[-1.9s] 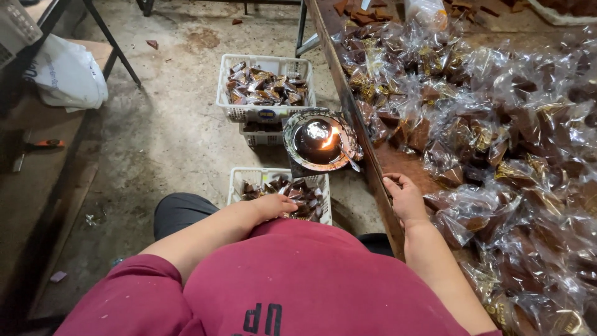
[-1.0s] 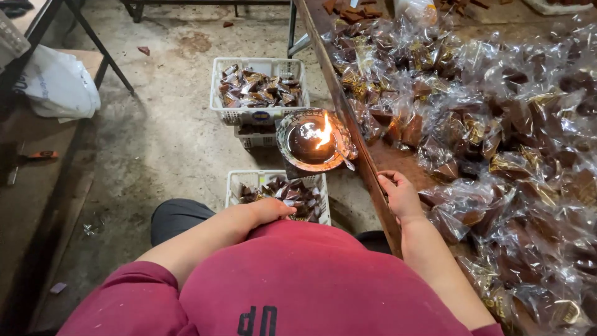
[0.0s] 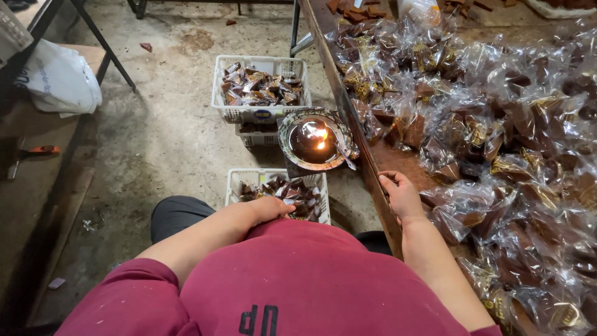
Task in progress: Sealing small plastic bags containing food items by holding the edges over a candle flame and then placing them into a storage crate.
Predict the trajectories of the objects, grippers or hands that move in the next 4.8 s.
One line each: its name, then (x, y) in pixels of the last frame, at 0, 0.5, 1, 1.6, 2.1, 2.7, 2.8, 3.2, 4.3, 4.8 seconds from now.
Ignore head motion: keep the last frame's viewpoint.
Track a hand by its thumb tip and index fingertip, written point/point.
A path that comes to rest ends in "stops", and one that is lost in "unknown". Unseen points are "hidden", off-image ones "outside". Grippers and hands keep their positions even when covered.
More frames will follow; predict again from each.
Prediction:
clear bag of brown sweets: (445, 202) (445, 202) (442, 192) (451, 170) (466, 175) (310, 188) (310, 188) (323, 176) (333, 181) (330, 187)
left hand: (296, 210)/(284, 221) (295, 212)/(282, 223) (294, 211)/(283, 221) (295, 204)/(287, 214) (297, 199)/(293, 208) (315, 196)/(312, 183) (313, 194)/(308, 181) (317, 185)/(310, 172) (320, 186)/(316, 177) (326, 199)/(321, 201)
right hand: (382, 177)/(381, 174) (396, 177)/(401, 171) (399, 187)/(413, 174) (433, 166)/(453, 171) (447, 170)/(483, 179) (338, 194)/(338, 193) (345, 188)/(343, 188) (352, 181)/(352, 183) (326, 206)/(336, 172) (339, 188)/(337, 193)

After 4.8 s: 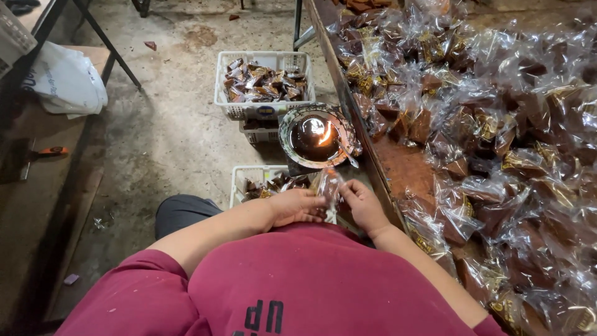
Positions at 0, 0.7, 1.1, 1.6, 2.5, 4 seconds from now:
clear bag of brown sweets: (328, 189) (315, 183) (321, 195) (318, 200) (337, 202) (321, 174)
left hand: (327, 199)/(322, 202) (314, 187)/(312, 171) (319, 188)/(316, 188) (319, 188)/(316, 192) (331, 225)/(331, 201) (329, 179)/(324, 181)
right hand: (340, 189)/(338, 193) (343, 187)/(336, 191) (338, 193)/(331, 179) (345, 189)/(342, 181) (352, 184)/(345, 186) (369, 174)/(366, 169)

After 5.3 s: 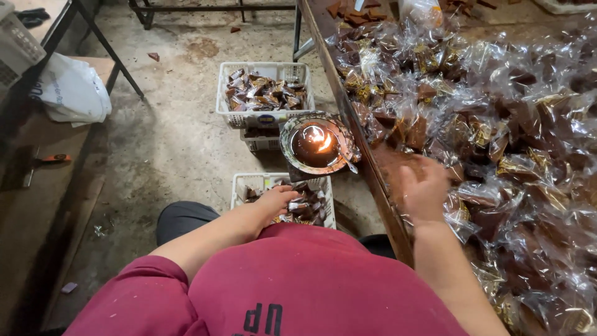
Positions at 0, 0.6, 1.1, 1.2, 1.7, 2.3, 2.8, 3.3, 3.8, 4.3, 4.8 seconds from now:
clear bag of brown sweets: (454, 215) (454, 215) (428, 194) (431, 184) (434, 175) (310, 203) (321, 193) (318, 193) (320, 201) (319, 171) (328, 198)
left hand: (298, 190)/(288, 186) (297, 193)/(292, 191) (296, 193)/(292, 192) (296, 194)/(292, 192) (299, 195)/(300, 196) (310, 181)/(322, 183) (320, 198)/(317, 184) (310, 187)/(308, 180) (326, 216)/(324, 199) (325, 176)/(329, 183) (325, 202)/(328, 194)
right hand: (398, 173)/(406, 162) (427, 192)/(444, 182) (426, 195)/(434, 185) (430, 191)/(437, 178) (464, 167)/(458, 173) (328, 199)/(324, 186) (340, 178)/(344, 161) (334, 184)/(336, 190) (339, 183)/(337, 177) (370, 165)/(362, 162) (340, 174)/(338, 175)

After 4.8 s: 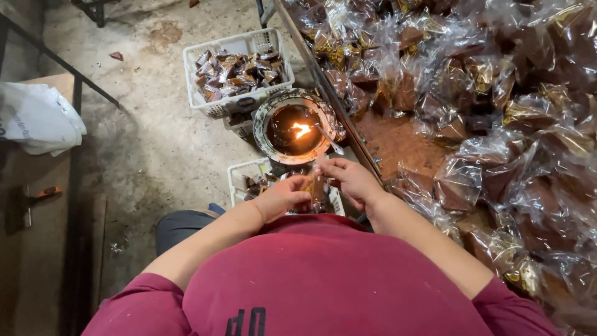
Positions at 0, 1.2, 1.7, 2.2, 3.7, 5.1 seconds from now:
clear bag of brown sweets: (315, 187) (281, 194) hidden hidden hidden hidden
clear bag of brown sweets: (459, 185) (459, 185) (459, 185) (459, 185) (479, 149) (312, 187)
left hand: (312, 194)/(314, 183) (237, 190)/(241, 192) (235, 184)/(245, 186) (234, 181)/(242, 184) (253, 176)/(270, 184) (309, 196)/(306, 174)
right hand: (318, 166)/(316, 166) (382, 187)/(397, 158) (390, 202)/(398, 185) (389, 199)/(399, 185) (460, 153)/(471, 148) (326, 174)/(336, 143)

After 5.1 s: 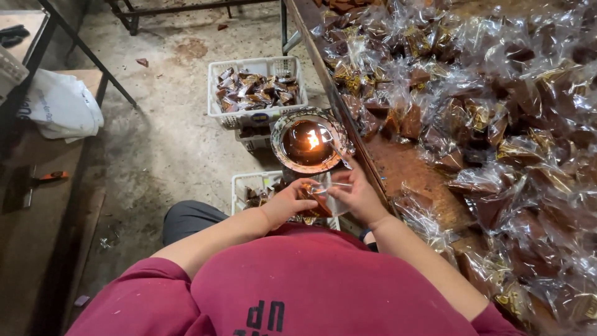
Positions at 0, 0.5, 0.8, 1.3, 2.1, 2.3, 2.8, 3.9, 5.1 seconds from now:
clear bag of brown sweets: (319, 196) (318, 195) (321, 193) (321, 204) (313, 165) (310, 168) (325, 183) (287, 201) hidden
left hand: (316, 204)/(314, 183) (311, 189)/(307, 181) (326, 219)/(319, 200) (331, 207)/(330, 188) (317, 176)/(321, 185) (315, 173)/(319, 185) (319, 191)/(315, 176) (271, 190)/(263, 189) (206, 213)/(202, 207)
right hand: (336, 183)/(348, 156) (333, 188)/(334, 189) (347, 175)/(344, 179) (321, 200)/(320, 201) (363, 167)/(358, 163) (351, 173)/(348, 167) (339, 176)/(340, 187) (356, 169)/(349, 184) (399, 160)/(391, 164)

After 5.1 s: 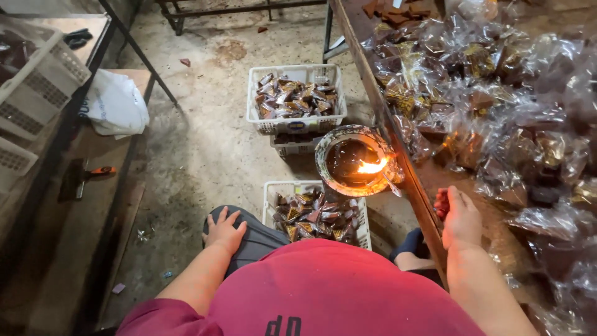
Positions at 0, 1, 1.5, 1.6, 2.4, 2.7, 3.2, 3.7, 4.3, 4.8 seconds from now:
right hand: (454, 188)/(443, 191) (452, 193)/(441, 195) (451, 193)/(441, 195) (450, 193)/(441, 196) (447, 189)/(440, 191) (455, 188)/(448, 191) (445, 194)/(443, 190) stops

